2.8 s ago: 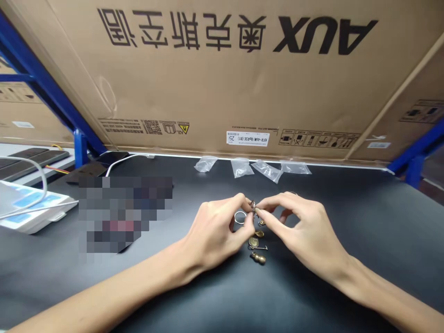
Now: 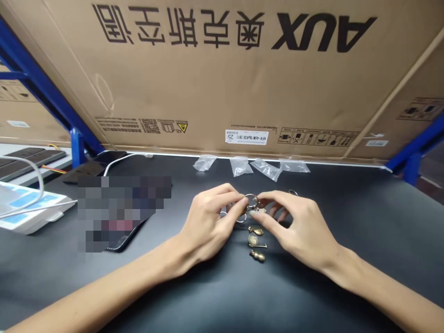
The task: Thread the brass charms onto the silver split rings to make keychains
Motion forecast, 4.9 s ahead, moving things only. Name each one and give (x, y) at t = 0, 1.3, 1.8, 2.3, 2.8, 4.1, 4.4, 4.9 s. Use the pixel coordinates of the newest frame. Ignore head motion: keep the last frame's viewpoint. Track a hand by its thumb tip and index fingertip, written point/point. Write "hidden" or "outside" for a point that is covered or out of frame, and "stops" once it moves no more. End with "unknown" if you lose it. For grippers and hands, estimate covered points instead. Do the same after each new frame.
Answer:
silver split ring with brass charms: (251, 201) (286, 194) stops
silver split ring: (240, 216) (251, 203) (259, 208) (255, 208) (250, 202) stops
brass teardrop charm: (269, 222) (269, 222) (269, 222) (269, 222) (269, 222) hidden (268, 228) (263, 214)
left hand: (247, 203)/(249, 213) (241, 205)/(242, 209) (260, 212)/(264, 220) (251, 214)/(256, 218) (246, 212)/(248, 217) (250, 209)/(252, 214) (247, 206)/(250, 207) (248, 208)/(250, 210)
right hand: (256, 215)/(256, 207) (260, 210)/(253, 213) (268, 204)/(261, 205) (267, 207)/(261, 205) (273, 215)/(269, 216) (267, 216)/(255, 214) (270, 220)/(267, 219) (268, 213)/(265, 214)

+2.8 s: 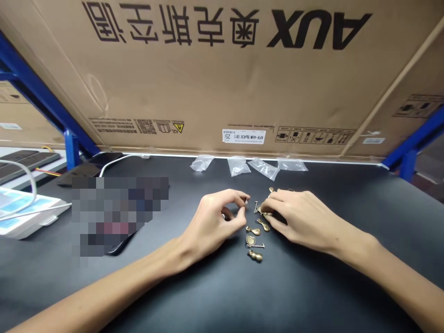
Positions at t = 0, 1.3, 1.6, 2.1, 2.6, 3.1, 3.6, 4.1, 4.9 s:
silver split ring: (246, 202) (245, 201) (244, 199) (245, 200) (251, 206) (243, 198) (246, 200) (250, 207) (249, 211)
brass teardrop charm: (264, 225) hidden (264, 228) (259, 213) (254, 207) (244, 209) (245, 208) (248, 217) hidden
brass lock and key charm: (259, 209) hidden (259, 208) (259, 208) (259, 208) (259, 208) (258, 210) (252, 210) (252, 216)
left hand: (243, 212)/(245, 216) (246, 209)/(248, 214) (244, 206)/(246, 207) (244, 208)/(246, 210) (248, 216)/(252, 220) (244, 206)/(246, 209) (244, 209)/(247, 212) (247, 216)/(252, 219) (243, 211)/(245, 210)
right hand: (270, 214)/(266, 215) (264, 215)/(252, 213) (267, 219)/(264, 218) (265, 212)/(262, 214) (264, 208)/(258, 208) (265, 207)/(259, 204) (263, 205)/(259, 207) (260, 210)/(254, 213) (262, 211)/(258, 211)

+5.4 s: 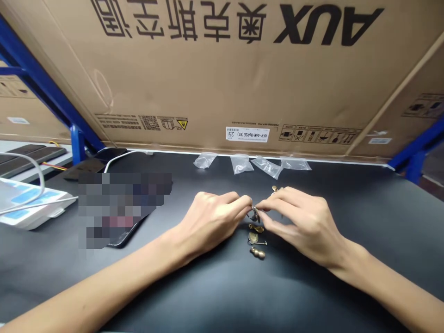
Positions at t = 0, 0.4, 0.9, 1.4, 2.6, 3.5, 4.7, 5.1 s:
silver split ring: (253, 213) (248, 203) (260, 197) hidden hidden (275, 197) stops
silver split ring: hidden hidden hidden (223, 216) (257, 212) (246, 193) (249, 200) (248, 199)
brass teardrop charm: (258, 228) (258, 228) (258, 228) (258, 228) (258, 228) (258, 227) (250, 211) (248, 207)
brass teardrop charm: hidden (243, 212) (256, 210) hidden hidden hidden hidden hidden
brass lock and key charm: (257, 212) (258, 210) (259, 208) hidden hidden hidden hidden (272, 206)
left hand: (242, 206)/(245, 207) (244, 199)/(235, 214) (247, 198)/(246, 200) (219, 209)/(214, 215) (256, 214)/(256, 230) (243, 201)/(248, 203) (246, 208)/(249, 213) (244, 208)/(247, 212)
right hand: (264, 209)/(260, 210) (262, 214)/(258, 213) (271, 199)/(268, 200) (266, 214)/(260, 214) (264, 209)/(261, 211) (260, 221)/(253, 218) (264, 217)/(257, 212) (260, 239)/(255, 241)

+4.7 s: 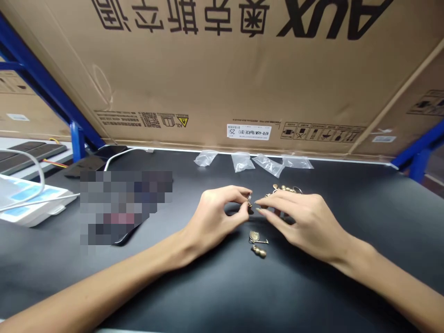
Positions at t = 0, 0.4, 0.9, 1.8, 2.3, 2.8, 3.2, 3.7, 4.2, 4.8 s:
silver split ring: (249, 198) (249, 197) (254, 201) (246, 192) (252, 199) (255, 205) (254, 204) (255, 205) (253, 204) (245, 204)
brass gourd charm: (259, 251) (259, 251) (259, 251) (257, 243) (261, 204) (261, 201) (258, 206) (259, 206) hidden hidden
brass lock and key charm: (256, 237) (252, 234) (257, 205) (247, 200) (253, 209) (256, 213) (255, 212) (255, 214) (250, 214) (243, 214)
left hand: (246, 206)/(249, 211) (244, 206)/(248, 210) (248, 212)/(253, 215) (242, 200)/(245, 204) (247, 211)/(252, 213) (249, 216)/(257, 219) (248, 214)/(254, 215) (250, 217)/(256, 218) (249, 213)/(255, 216) (243, 198)/(248, 199)
right hand: (265, 214)/(258, 210) (261, 237)/(255, 239) (268, 205)/(263, 207) (260, 243)/(258, 244) (262, 204)/(260, 209) (264, 201)/(258, 205) (260, 206)/(255, 208) (262, 208)/(262, 210) (263, 209)/(257, 211) (263, 212)/(258, 212)

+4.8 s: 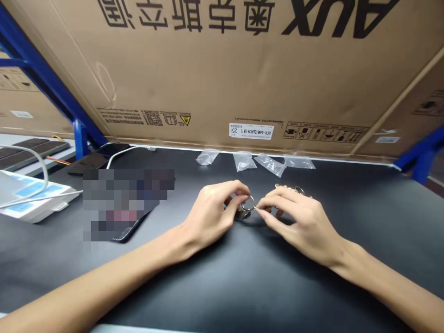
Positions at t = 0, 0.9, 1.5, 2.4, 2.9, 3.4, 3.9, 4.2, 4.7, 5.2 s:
silver split ring: hidden hidden (280, 194) (257, 204) stops
silver split ring: (248, 203) (251, 201) (248, 213) (236, 207) (236, 207) (236, 207) (236, 207) (236, 207) (236, 207) (239, 199)
brass gourd charm: hidden hidden (249, 229) (245, 216) stops
brass lock and key charm: (246, 214) (250, 217) (243, 229) (236, 219) stops
brass lock and key charm: hidden hidden (278, 203) (264, 211) stops
left hand: (245, 197)/(251, 199) (246, 198)/(241, 210) (247, 205)/(240, 216) (233, 189)/(225, 202) (223, 182)/(207, 187) (226, 187)/(211, 192) (228, 188)/(212, 193) (228, 189)/(212, 195) (229, 190)/(215, 200) unknown
right hand: (266, 212)/(260, 212) (265, 215)/(258, 213) (282, 186)/(277, 196) (292, 171)/(303, 187) (284, 180)/(300, 201) (285, 181)/(297, 202) (284, 182)/(297, 203) (284, 183)/(299, 204) (283, 183)/(298, 204) (285, 182)/(294, 201)

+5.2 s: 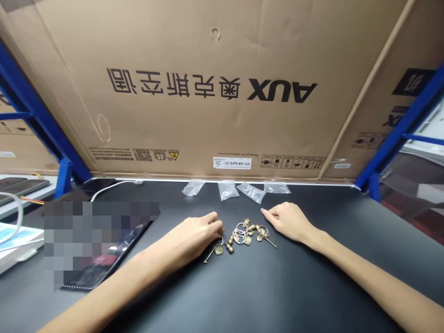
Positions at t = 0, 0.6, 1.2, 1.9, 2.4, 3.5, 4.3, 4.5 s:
silver split ring: (221, 231) (224, 221) (232, 232) (233, 233) (232, 229) (234, 227) (235, 235) (237, 229)
brass gourd charm: (230, 247) (224, 237) hidden hidden hidden hidden hidden hidden
brass lock and key charm: (217, 251) (220, 238) hidden hidden hidden hidden hidden hidden
right hand: (264, 210)/(274, 228) (252, 217)/(246, 214) (230, 241)/(234, 261) (235, 237)/(235, 250) (237, 237)/(238, 251) (239, 239)/(239, 252) (235, 243)/(244, 262) (236, 241)/(243, 259)

